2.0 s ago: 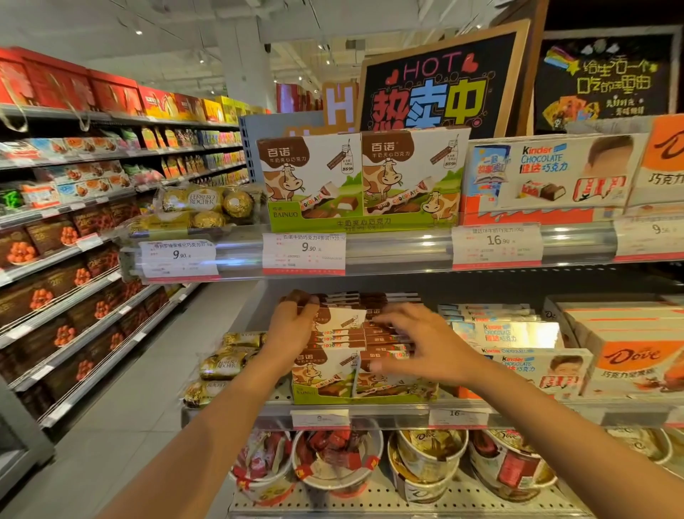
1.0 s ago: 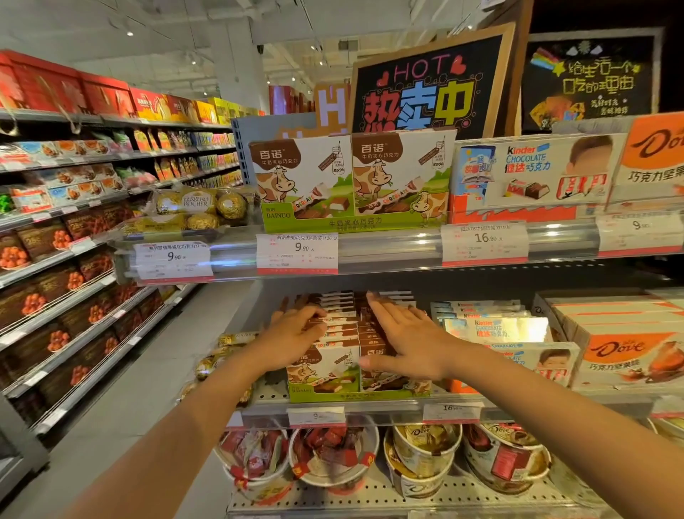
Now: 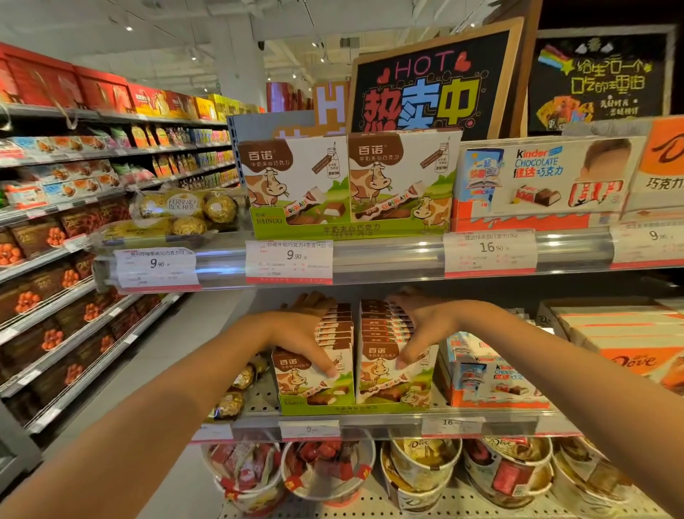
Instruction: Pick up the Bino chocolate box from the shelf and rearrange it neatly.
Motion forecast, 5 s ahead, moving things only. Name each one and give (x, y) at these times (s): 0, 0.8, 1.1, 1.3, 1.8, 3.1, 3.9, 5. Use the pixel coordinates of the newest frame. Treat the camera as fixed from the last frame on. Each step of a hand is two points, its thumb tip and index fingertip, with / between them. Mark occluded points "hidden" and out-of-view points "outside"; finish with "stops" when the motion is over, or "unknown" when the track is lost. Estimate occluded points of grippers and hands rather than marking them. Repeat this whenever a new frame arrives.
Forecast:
Kinder chocolate display box: (500, 369) (500, 369) (500, 369) (500, 369) (500, 369) (515, 373) (502, 367) (494, 364)
left hand: (337, 370)/(338, 308) (296, 317)/(315, 322) (303, 318)/(314, 326) (318, 318)/(294, 297) (342, 341)/(338, 309) (480, 364)/(464, 328) (493, 383)/(477, 337) (486, 379)/(462, 335)
right hand: (396, 362)/(381, 305) (398, 307)/(391, 318) (395, 307)/(391, 318) (383, 310)/(400, 287) (375, 315)/(381, 298) (514, 347)/(499, 312) (543, 385)/(506, 317) (518, 323)/(499, 307)

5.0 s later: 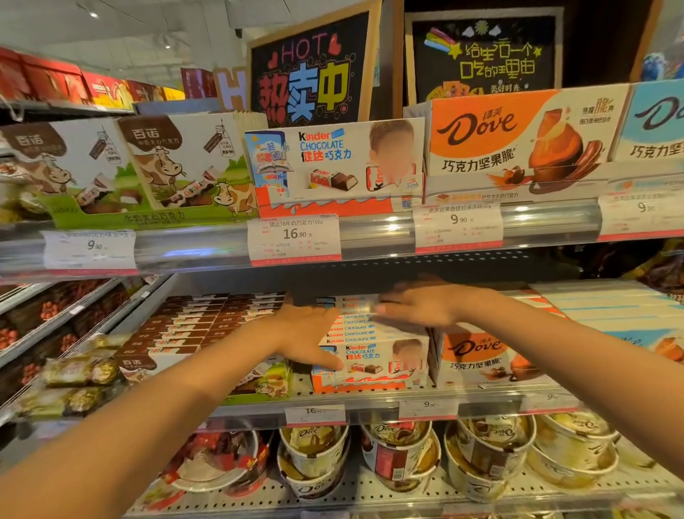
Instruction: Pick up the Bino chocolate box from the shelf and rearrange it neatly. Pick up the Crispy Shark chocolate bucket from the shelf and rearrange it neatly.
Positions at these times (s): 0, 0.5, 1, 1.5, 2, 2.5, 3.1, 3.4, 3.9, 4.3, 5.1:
Kinder chocolate display box: (370, 351) (370, 350) (371, 353) (369, 350) (367, 347) (385, 340) (385, 340) (385, 340) (385, 340) hidden hidden
white Crispy Shark bucket: (148, 459) (148, 459) (148, 459) (148, 459) (148, 459) (148, 459) (148, 459) (148, 459) (148, 459) (148, 459) (129, 448)
brown Crispy Shark bucket: (211, 458) (211, 458) (211, 458) (211, 458) (211, 458) (211, 458) (211, 458) (215, 447) (204, 449) (216, 443) (217, 443)
left hand: (346, 366)/(340, 323) (342, 358)/(336, 329) (339, 362)/(344, 302) (347, 364)/(341, 321) (340, 362)/(338, 301) (182, 449)/(173, 444) (168, 486)/(151, 484) (178, 477)/(165, 463) (169, 488)/(155, 448) (127, 468)/(84, 471) (106, 448)/(77, 461)
right hand: (373, 309)/(373, 294) (374, 309)/(373, 299) (364, 315)/(363, 308) (386, 368)/(356, 299) (366, 354)/(351, 289) (275, 439)/(266, 434) (221, 489)/(260, 456) (226, 479)/(250, 445) (228, 458)/(242, 430) (225, 443)/(247, 420) (233, 420)/(242, 414)

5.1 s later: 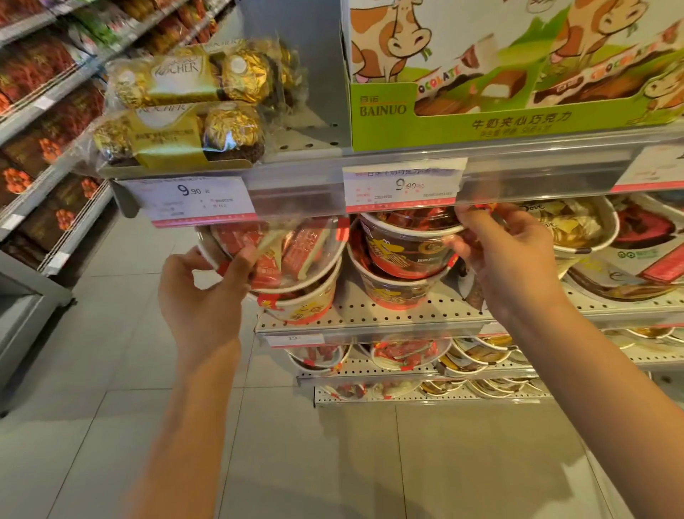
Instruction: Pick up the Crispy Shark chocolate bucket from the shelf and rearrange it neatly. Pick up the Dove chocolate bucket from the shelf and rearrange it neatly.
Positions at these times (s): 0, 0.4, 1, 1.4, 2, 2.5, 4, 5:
white Crispy Shark bucket: (274, 251) (286, 250) (285, 242) (283, 226) (283, 218) (283, 218) (281, 237) (265, 231)
brown Crispy Shark bucket: (411, 241) (412, 242) (422, 231) (428, 219) (436, 213) (435, 212) (421, 234) (407, 234)
left hand: (247, 249)/(216, 263) (245, 221)/(235, 242) (312, 313)/(234, 271) (321, 316)/(262, 271) (322, 326)/(274, 273) (327, 322)/(271, 278) (327, 288)/(244, 246) (318, 276)/(243, 246)
right hand: (458, 201)/(463, 194) (459, 199)/(458, 195) (419, 310)/(453, 276) (373, 298)/(435, 247) (394, 318)/(433, 256) (390, 318)/(436, 261) (379, 280)/(467, 223) (379, 283)/(463, 218)

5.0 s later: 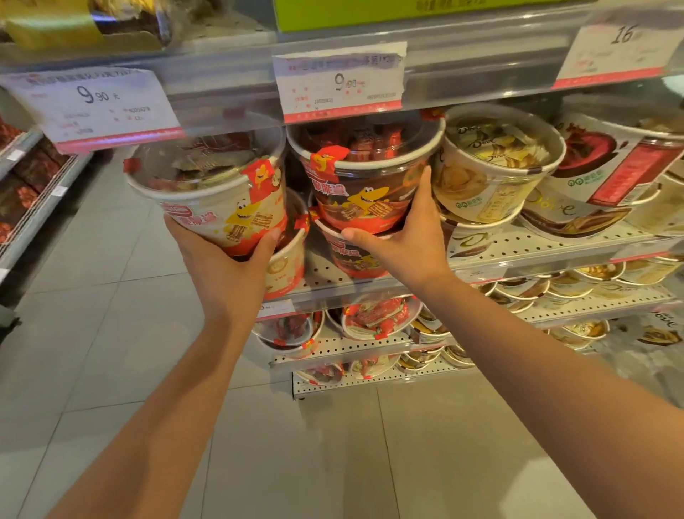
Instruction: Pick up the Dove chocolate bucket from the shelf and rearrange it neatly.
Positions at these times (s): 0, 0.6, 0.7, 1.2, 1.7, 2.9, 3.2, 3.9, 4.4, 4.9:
white Crispy Shark bucket: (216, 195) (242, 211) stops
yellow and white Dove bucket: (494, 163) (494, 163) (494, 163) (488, 158) (477, 166) (472, 169) stops
brown and white Dove bucket: (476, 231) (476, 231) (476, 231) (476, 231) (476, 231) (476, 231) (465, 231) (467, 238) stops
left hand: (274, 228)/(187, 201) (477, 229)/(411, 204) (509, 219)/(437, 192) (548, 185)/(438, 156) (513, 204)/(450, 175) (520, 241)/(437, 231) (509, 226)/(425, 223) (495, 243)/(422, 212) (507, 235)/(423, 227) (508, 244)/(421, 227)
right hand: (338, 226)/(419, 157) (572, 216)/(646, 171) (599, 205)/(677, 162) (591, 195)/(683, 136) (609, 200)/(645, 149) (599, 223)/(672, 188) (558, 217)/(628, 182) (580, 232)/(615, 178) (556, 223)/(614, 194) (550, 223)/(628, 192)

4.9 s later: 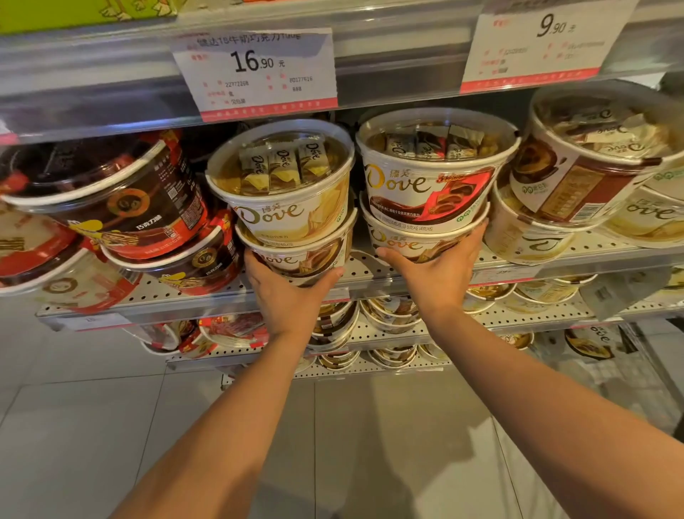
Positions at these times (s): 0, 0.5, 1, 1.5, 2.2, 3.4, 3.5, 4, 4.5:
brown and white Dove bucket: (299, 259) (299, 257) (300, 260) (323, 255) stops
brown and white Dove bucket: (423, 240) (422, 239) (420, 243) (401, 246) stops
left hand: (339, 265)/(252, 243) (332, 262)/(263, 242) (333, 263)/(241, 240) (331, 223)/(235, 198) (328, 225)/(231, 195) (321, 227)/(228, 192) (318, 229)/(230, 192) (320, 227)/(230, 189) (388, 236)/(318, 239)
right hand: (377, 246)/(478, 213) (387, 249)/(461, 210) (397, 265)/(474, 202) (390, 211)/(487, 166) (407, 189)/(500, 165) (379, 202)/(470, 172) (385, 210)/(471, 174) (380, 213)/(489, 164) (496, 236)/(547, 193)

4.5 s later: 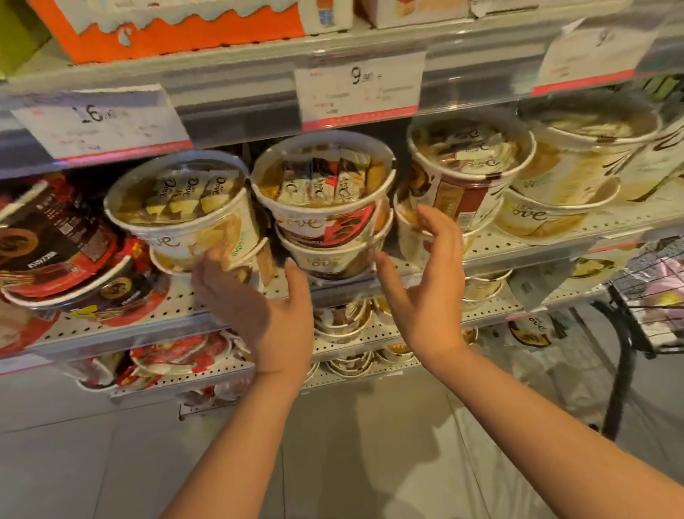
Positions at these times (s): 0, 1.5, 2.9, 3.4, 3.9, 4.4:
dark brown and white Dove bucket: (466, 171) (454, 174) (440, 172) stops
yellow and white Dove bucket: (577, 150) (586, 150) (561, 148) (567, 146) (565, 145) (561, 147)
left hand: (283, 256)/(233, 261) (492, 212)/(402, 185) (491, 199)/(398, 196) (488, 197)/(395, 184) (494, 195)/(397, 191) (498, 244)/(400, 247)
right hand: (382, 248)/(420, 206) (550, 191)/(602, 130) (544, 197)/(591, 145) (541, 192)/(604, 136) (544, 190)/(606, 135) (551, 237)/(610, 184)

